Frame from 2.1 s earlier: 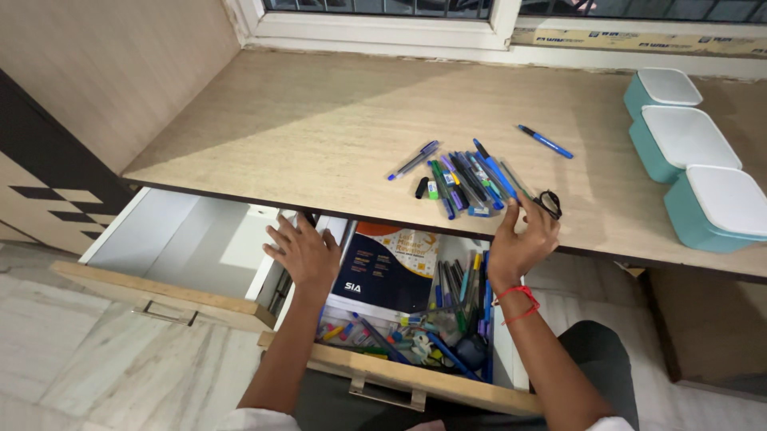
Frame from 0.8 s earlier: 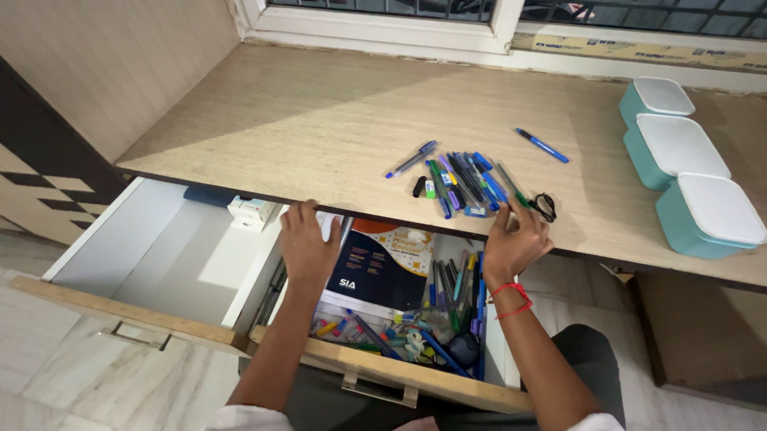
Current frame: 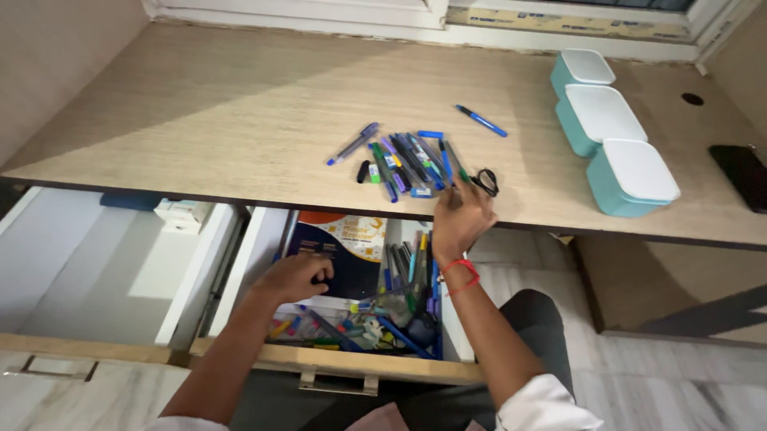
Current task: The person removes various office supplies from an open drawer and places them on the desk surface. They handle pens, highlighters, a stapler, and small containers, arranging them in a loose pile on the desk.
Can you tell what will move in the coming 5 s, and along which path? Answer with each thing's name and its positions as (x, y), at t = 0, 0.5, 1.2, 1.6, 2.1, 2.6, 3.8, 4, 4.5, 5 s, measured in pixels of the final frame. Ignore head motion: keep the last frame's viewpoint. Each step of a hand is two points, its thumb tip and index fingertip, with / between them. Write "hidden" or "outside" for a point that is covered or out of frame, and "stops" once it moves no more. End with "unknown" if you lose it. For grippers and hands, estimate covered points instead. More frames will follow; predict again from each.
yellow eraser: hidden hidden hidden hidden (354, 307) (348, 270) (339, 229) (339, 225) (344, 174) (356, 159)
left hand: (323, 292)/(326, 277) (327, 297)/(329, 283) (324, 296)/(327, 285) (327, 300)/(328, 287) (325, 304)/(325, 289) (343, 289)/(332, 268) (336, 236)/(328, 222) (336, 232)/(327, 219) (342, 179)/(335, 179) (360, 166)/(351, 163)
right hand: (447, 191)/(454, 176) (446, 189)/(452, 173) (381, 215)/(381, 212) (372, 305)/(370, 294) (365, 318)/(353, 299) (351, 280)/(345, 266) (349, 238)/(346, 221) (360, 229)/(363, 216) (352, 272)/(352, 267) (351, 275)/(354, 268)

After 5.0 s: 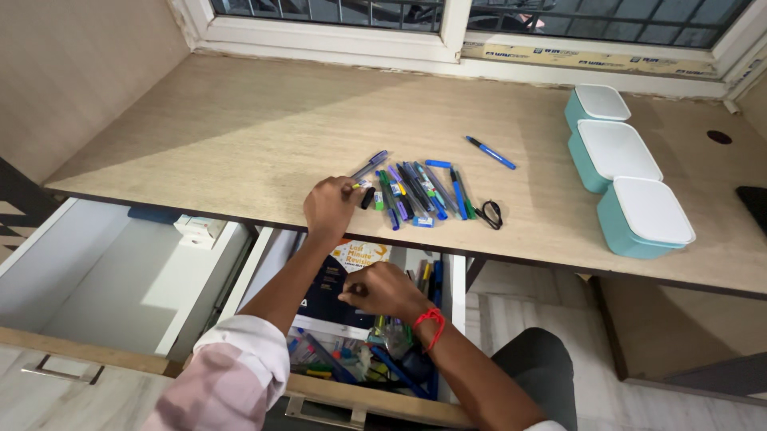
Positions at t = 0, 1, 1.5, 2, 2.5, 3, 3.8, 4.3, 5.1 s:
thin clear uncapped pen: hidden hidden hidden (336, 280) (340, 256) (323, 241) (302, 201) (327, 177) (346, 169)
left hand: (362, 193)/(354, 190) (318, 311)/(316, 303) (325, 308)/(325, 294) (318, 290)/(329, 282) (312, 274)/(309, 259) (290, 254)/(286, 240) (285, 218)/(288, 212) (314, 196)/(315, 190) (327, 186)/(329, 179)
right hand: (344, 301)/(348, 294) (352, 313)/(355, 301) (362, 320)/(359, 315) (350, 270)/(350, 263) (371, 247)/(369, 247) (365, 253)/(370, 235) (351, 323)/(354, 311) stops

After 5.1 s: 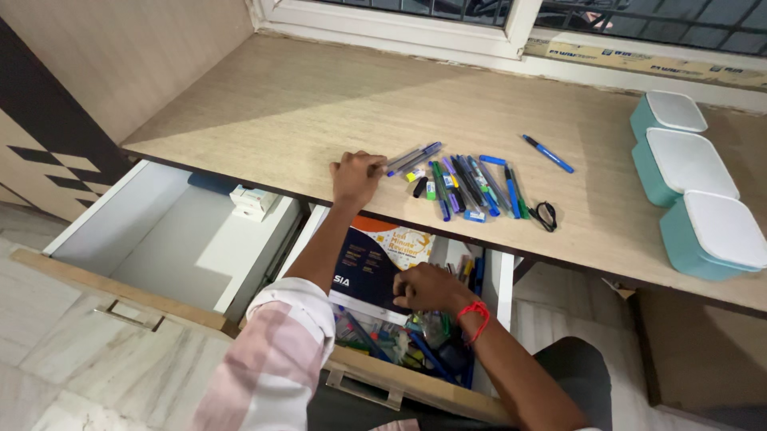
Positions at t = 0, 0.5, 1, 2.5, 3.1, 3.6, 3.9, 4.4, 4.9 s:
blue eraser: hidden hidden hidden (380, 262) (376, 252) (438, 213) stops
left hand: (382, 171)/(385, 164) (355, 192)/(351, 173) (370, 279)/(365, 273) (358, 260)/(372, 247) (371, 261)/(367, 246) (367, 285)/(367, 282) (356, 306)/(359, 307) (343, 318)/(354, 312) (349, 318)/(352, 323)
right hand: (399, 305)/(402, 298) (400, 296)/(402, 289) (397, 323)/(386, 316) (390, 270)/(387, 256) (388, 256)/(387, 248) (440, 224)/(443, 223) (431, 227)/(438, 223) (427, 230)/(434, 219) (394, 309)/(390, 304)

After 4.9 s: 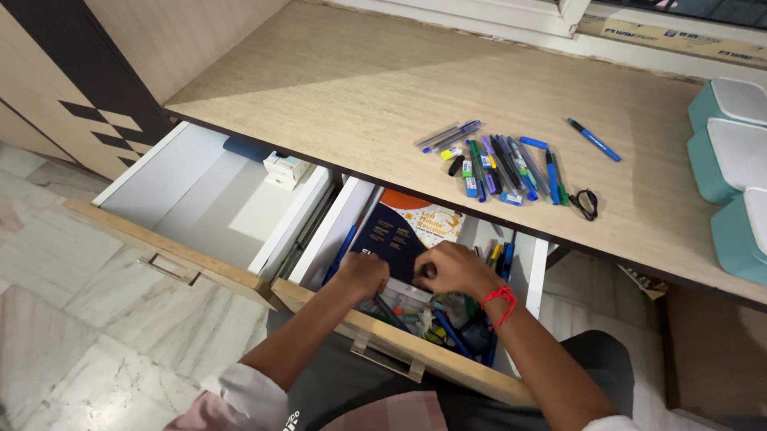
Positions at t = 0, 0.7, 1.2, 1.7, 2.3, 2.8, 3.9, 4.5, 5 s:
clear pen with dark blue cap: (388, 314) (406, 308) (417, 249) (407, 222) (406, 219) (405, 216) (515, 153) (478, 165) (434, 171)
left hand: (375, 290)/(378, 294) (391, 291)/(393, 287) (394, 239)/(396, 237) (378, 215)/(379, 215) (375, 212)/(372, 213) (370, 206)/(367, 207) (377, 210)/(366, 201) (380, 214)/(369, 205) (380, 217)/(371, 206)
right hand: (422, 283)/(419, 277) (419, 263)/(418, 258) (428, 233)/(429, 225) (422, 234)/(424, 217) (431, 228)/(432, 216) (429, 227)/(432, 214) (523, 190)/(536, 186) (492, 193)/(505, 192) (456, 203)/(456, 192)

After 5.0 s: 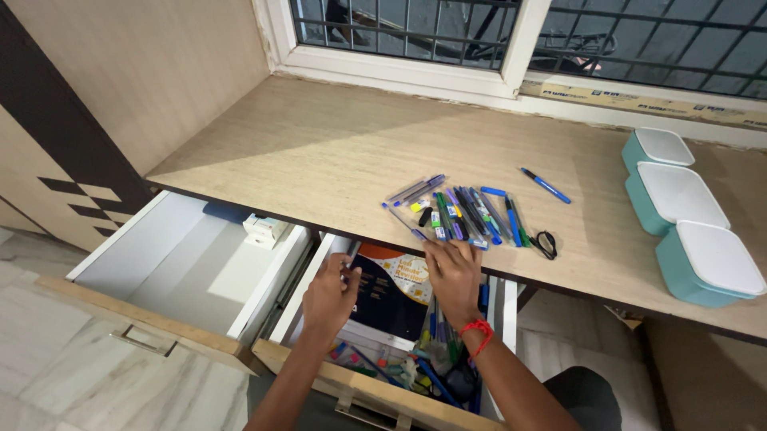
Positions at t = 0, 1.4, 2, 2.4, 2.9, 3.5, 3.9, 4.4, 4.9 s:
orange eraser: hidden hidden (381, 307) (385, 275) (383, 276) (389, 278) (478, 251) (529, 242) (514, 237)
left hand: (358, 272)/(349, 261) (352, 362)/(361, 349) (381, 315)/(372, 310) (377, 288)/(374, 270) (372, 279)/(372, 267) (380, 281)/(380, 270) (378, 286)/(377, 267) (383, 298)/(384, 292) (388, 318)/(388, 311)
right hand: (428, 253)/(428, 243) (401, 350)/(387, 342) (386, 320)/(380, 307) (393, 284)/(394, 269) (391, 286)/(395, 271) (392, 283)/(391, 272) (480, 257)/(484, 253) (523, 244)/(531, 243) (444, 307)/(444, 302)

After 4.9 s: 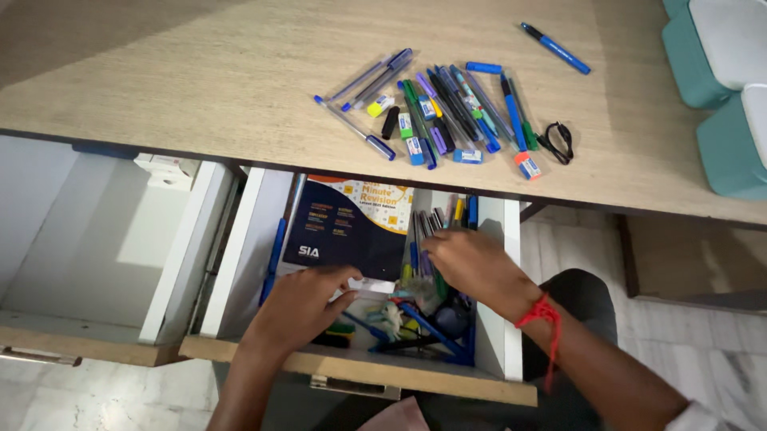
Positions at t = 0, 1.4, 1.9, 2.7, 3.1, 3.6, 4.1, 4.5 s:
dark blue pen cap: hidden (420, 230) (414, 241) (452, 186) (487, 111) (486, 120) stops
left hand: (357, 294)/(356, 282) (400, 226)/(401, 213) (400, 240)/(394, 227) (384, 185)/(381, 173) (374, 184)/(368, 159) (396, 209)/(392, 201) (383, 259)/(380, 251) (378, 257)/(373, 250)
right hand: (427, 261)/(427, 252) (415, 240)/(418, 231) (418, 250)/(412, 244) (455, 193)/(452, 172) (491, 116)/(501, 105) (497, 127)/(501, 124) (438, 248)/(428, 232) (426, 274)/(421, 264)

